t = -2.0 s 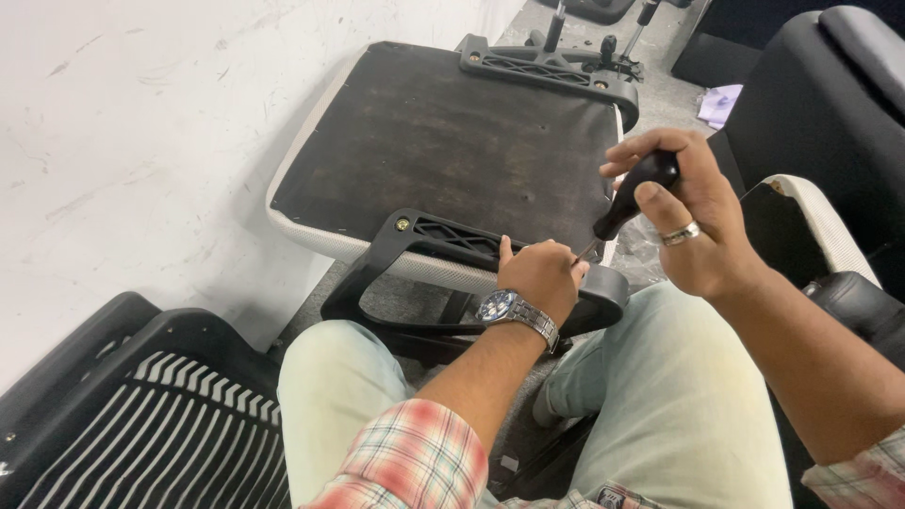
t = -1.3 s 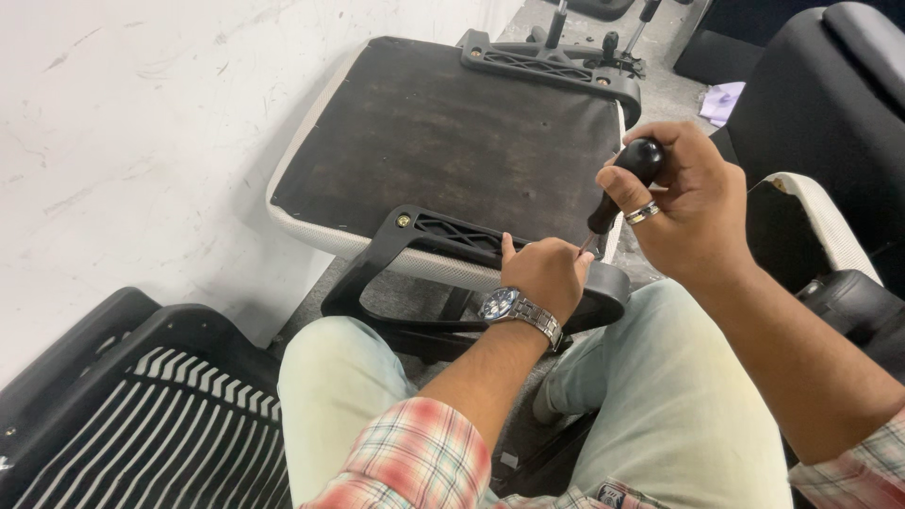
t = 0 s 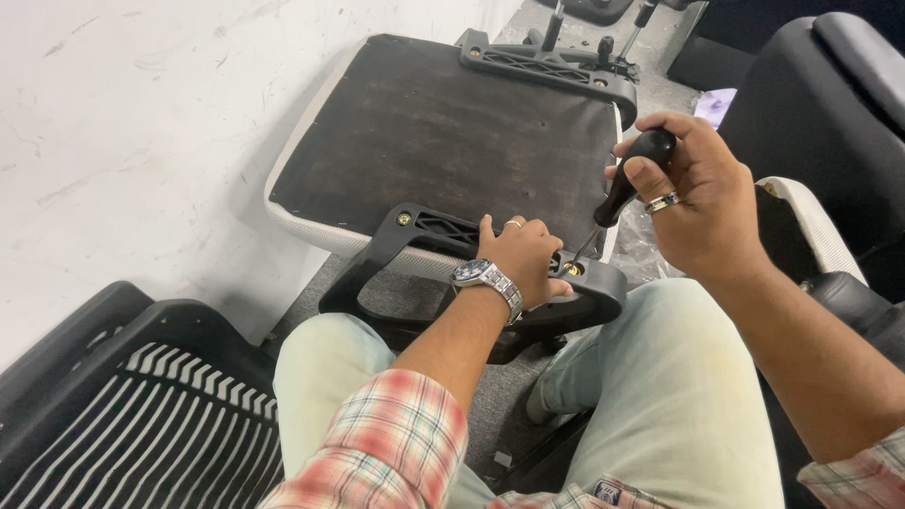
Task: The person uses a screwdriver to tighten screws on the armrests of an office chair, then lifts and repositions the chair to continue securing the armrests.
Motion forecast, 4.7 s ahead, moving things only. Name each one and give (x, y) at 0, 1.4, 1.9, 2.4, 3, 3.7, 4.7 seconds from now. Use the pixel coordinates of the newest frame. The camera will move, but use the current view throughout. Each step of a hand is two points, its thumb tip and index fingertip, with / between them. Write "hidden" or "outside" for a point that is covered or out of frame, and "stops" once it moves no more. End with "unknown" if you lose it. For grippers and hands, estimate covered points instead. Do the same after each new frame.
left hand: (570, 297)/(556, 251) (589, 270)/(576, 261) (587, 293)/(575, 259) (584, 306)/(572, 252) (583, 306)/(572, 253) (586, 304)/(573, 251) (591, 306)/(576, 254)
right hand: (632, 165)/(637, 131) (655, 160)/(669, 126) (672, 170)/(664, 117) (636, 180)/(639, 131) (643, 159)/(679, 123) (641, 179)/(643, 132) (670, 161)/(655, 116)

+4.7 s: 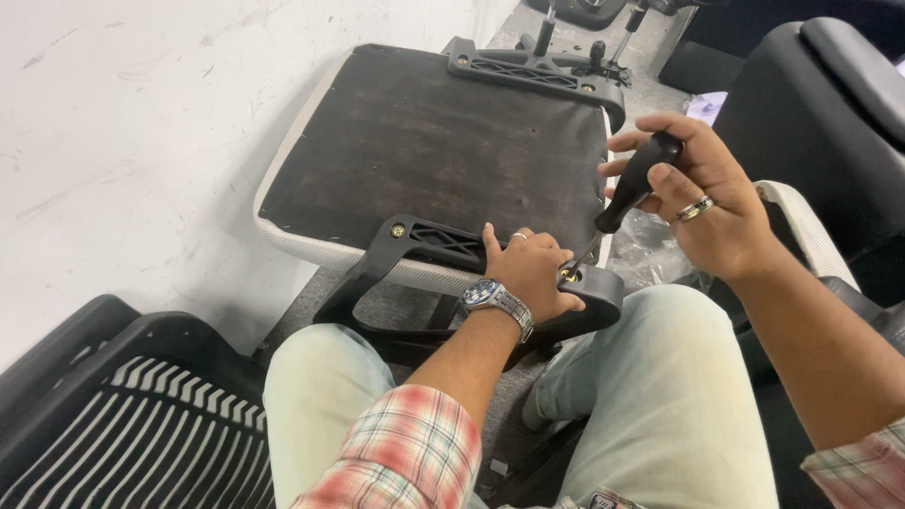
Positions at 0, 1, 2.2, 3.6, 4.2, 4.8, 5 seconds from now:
right hand: (658, 169)/(642, 124) (651, 172)/(656, 130) (635, 188)/(643, 127) (645, 190)/(641, 153) (619, 181)/(626, 144) (643, 191)/(644, 141) (648, 194)/(642, 141)

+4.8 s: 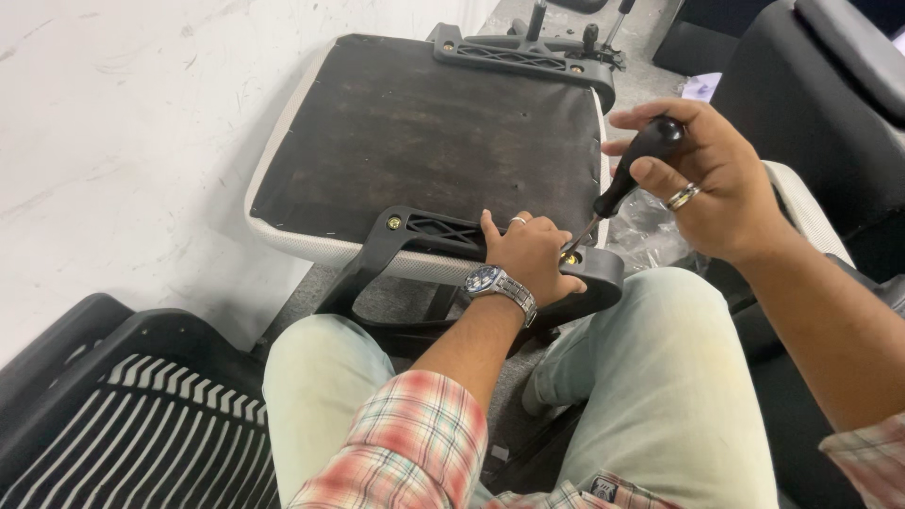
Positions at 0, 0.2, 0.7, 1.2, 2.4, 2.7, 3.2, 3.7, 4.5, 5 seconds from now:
right hand: (638, 170)/(639, 119) (643, 173)/(637, 119) (635, 161)/(639, 116) (632, 164)/(642, 124) (642, 150)/(668, 120) (643, 157)/(665, 121) (667, 140)/(673, 123) (662, 147)/(665, 126) (647, 160)/(666, 98) (638, 161)/(641, 113)

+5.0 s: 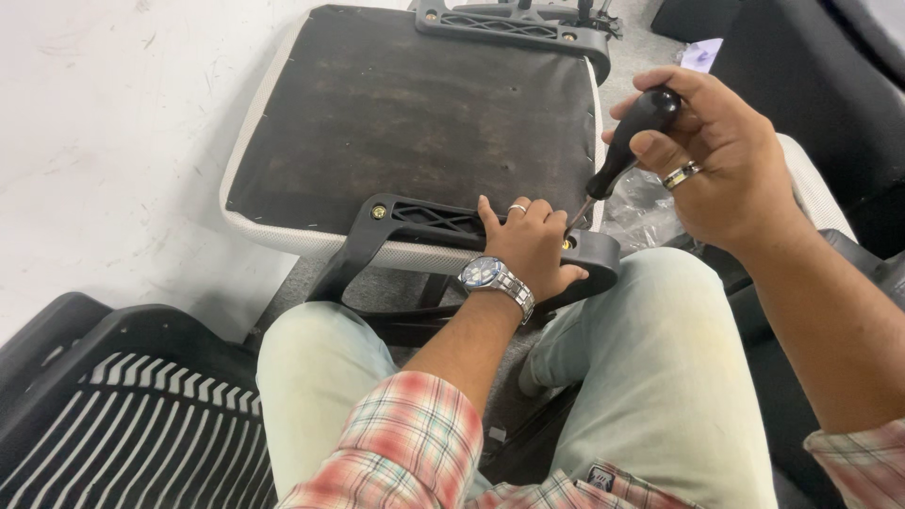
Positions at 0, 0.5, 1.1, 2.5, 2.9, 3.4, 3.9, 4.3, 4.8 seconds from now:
black-handled screwdriver: (618, 161) (627, 162) (624, 163) (392, 129) (388, 138) (379, 141) (367, 153) (381, 148) (379, 135)
left hand: (584, 279)/(556, 231) (584, 280)/(553, 234) (585, 280)/(557, 230) (399, 250)/(367, 231) (404, 254)/(370, 236) stops
right hand: (634, 140)/(638, 88) (642, 136)/(656, 93) (631, 138)/(662, 86) (402, 97)/(385, 30) (418, 114)/(376, 63) (406, 128)/(351, 74) (373, 147)/(333, 84) (410, 128)/(361, 87) (385, 112)/(352, 54)

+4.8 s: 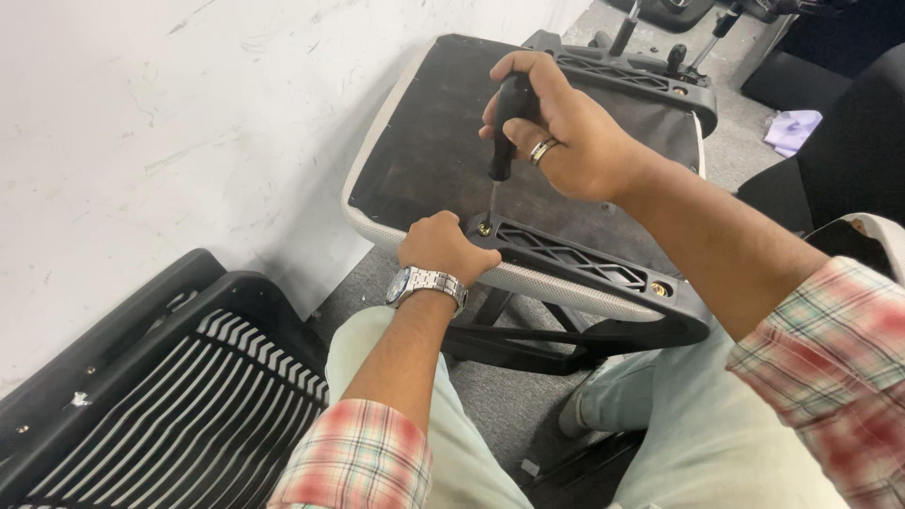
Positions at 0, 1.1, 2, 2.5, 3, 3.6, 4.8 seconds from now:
black-handled screwdriver: (503, 148) (608, 156) (755, 368) (866, 457) outside outside outside
left hand: (492, 260)/(456, 239) (545, 212)/(502, 188) (632, 266)/(631, 239) (774, 335)/(773, 311) outside outside outside
right hand: (513, 128)/(497, 77) (661, 108)/(675, 99) (842, 381)/(800, 382) outside outside outside outside

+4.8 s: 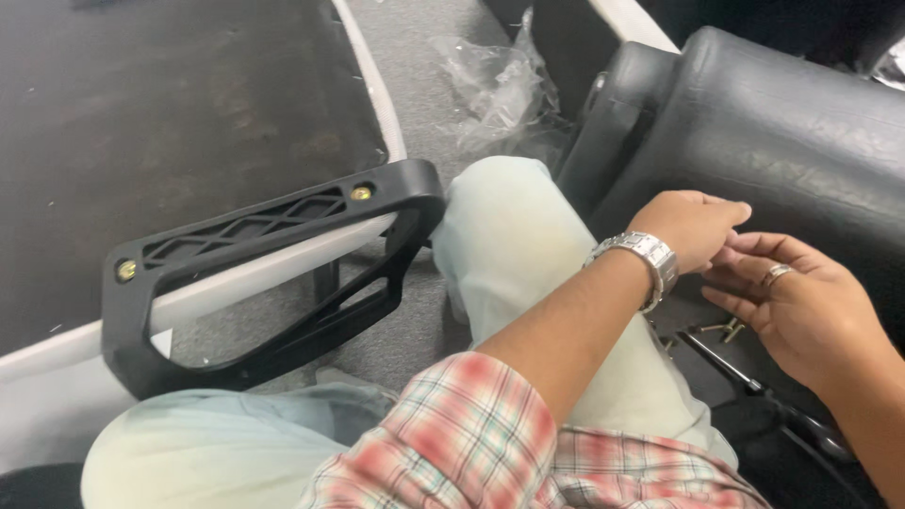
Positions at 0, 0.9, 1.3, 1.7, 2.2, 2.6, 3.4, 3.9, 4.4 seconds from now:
office chair seat with black armrests: (163, 141) (163, 141) (219, 170) (220, 161) (224, 157) (252, 143) (318, 95) (319, 83) (335, 75)
left hand: (743, 210)/(740, 227) (328, 196)/(356, 201) (267, 258)/(309, 271) (266, 243)/(267, 303) (203, 251)/(236, 272) (217, 230)/(244, 254) (202, 182)/(231, 210) (186, 167)/(190, 204) (203, 155)/(118, 173)
right hand: (742, 253)/(729, 244) (402, 134)/(396, 135) (395, 96)/(418, 84) (376, 94)/(406, 112) (361, 129)/(371, 141) (385, 128)/(407, 143) (321, 192)/(334, 222) (411, 24)/(438, 36) outside/(463, 1)

